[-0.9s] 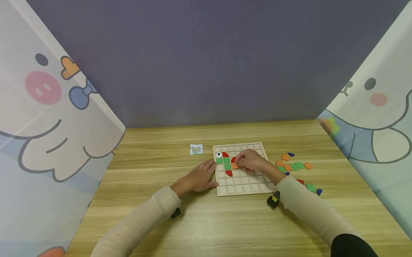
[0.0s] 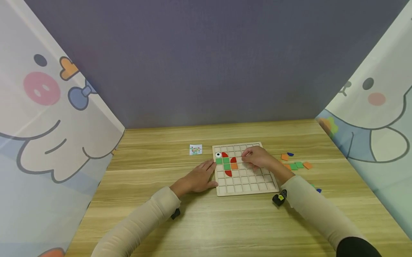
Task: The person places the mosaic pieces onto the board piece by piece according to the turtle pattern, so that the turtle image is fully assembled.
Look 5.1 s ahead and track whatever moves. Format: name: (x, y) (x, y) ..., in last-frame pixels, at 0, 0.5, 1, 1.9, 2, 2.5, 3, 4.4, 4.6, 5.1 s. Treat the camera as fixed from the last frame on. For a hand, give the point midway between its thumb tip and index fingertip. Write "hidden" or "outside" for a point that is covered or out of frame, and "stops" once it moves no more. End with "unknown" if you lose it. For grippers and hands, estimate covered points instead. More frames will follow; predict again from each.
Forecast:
orange square tile: (285, 157) (285, 157) (285, 157) (285, 157) (285, 157) (285, 157) (283, 156) (251, 164) (247, 166) (239, 171)
right hand: (243, 160) (261, 155) (279, 153) (288, 159) (289, 159) (288, 160) (286, 155) (253, 164) (248, 167) (240, 171)

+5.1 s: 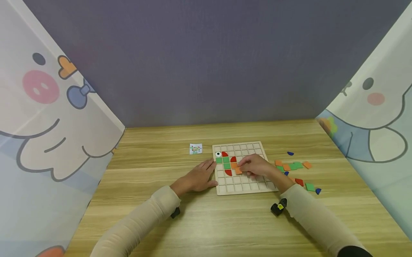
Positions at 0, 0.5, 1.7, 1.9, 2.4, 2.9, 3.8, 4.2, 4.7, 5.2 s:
right hand: (240, 171) (237, 172) (261, 165) (268, 163) (282, 167) (289, 174) stops

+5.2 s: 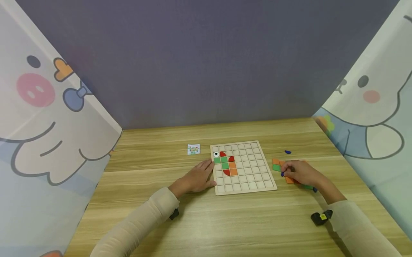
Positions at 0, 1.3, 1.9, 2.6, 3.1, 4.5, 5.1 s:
blue semicircle tile: (283, 174) (269, 168) (251, 173) (239, 179) (236, 180) stops
right hand: (287, 176) (273, 170) (255, 175) (242, 181) (238, 183) (271, 170) (282, 170)

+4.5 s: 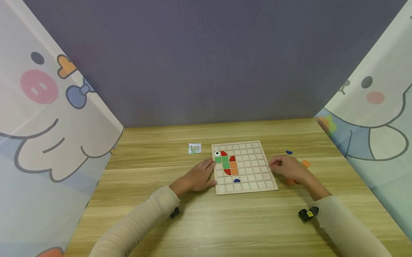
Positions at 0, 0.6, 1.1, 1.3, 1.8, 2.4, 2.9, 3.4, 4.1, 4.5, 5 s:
green square tile: (277, 168) (277, 168) (277, 168) (277, 168) (278, 168) (268, 164) (257, 161) (248, 157) (240, 158) stops
right hand: (272, 170) (283, 170) (281, 171) (281, 172) (282, 171) (272, 164) (260, 159) (249, 156) (241, 156) (240, 156) (247, 154)

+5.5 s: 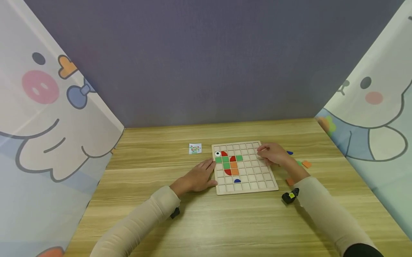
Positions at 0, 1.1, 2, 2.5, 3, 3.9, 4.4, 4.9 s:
orange square tile: hidden (275, 161) (276, 160) (272, 158) (262, 157) (243, 163) (241, 164) (241, 164)
right hand: (259, 153) (279, 163) (280, 162) (276, 158) (265, 158) (244, 162) (242, 163) (248, 161)

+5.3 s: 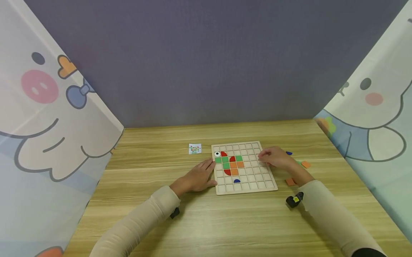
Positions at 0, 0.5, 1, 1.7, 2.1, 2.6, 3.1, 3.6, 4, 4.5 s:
green square tile: hidden hidden hidden (290, 164) (291, 163) (289, 164) (282, 163) (271, 162) (260, 163) (249, 168)
right hand: (261, 159) (279, 158) (290, 162) (293, 166) (294, 168) (293, 163) (285, 162) (274, 161) (263, 163) (252, 167)

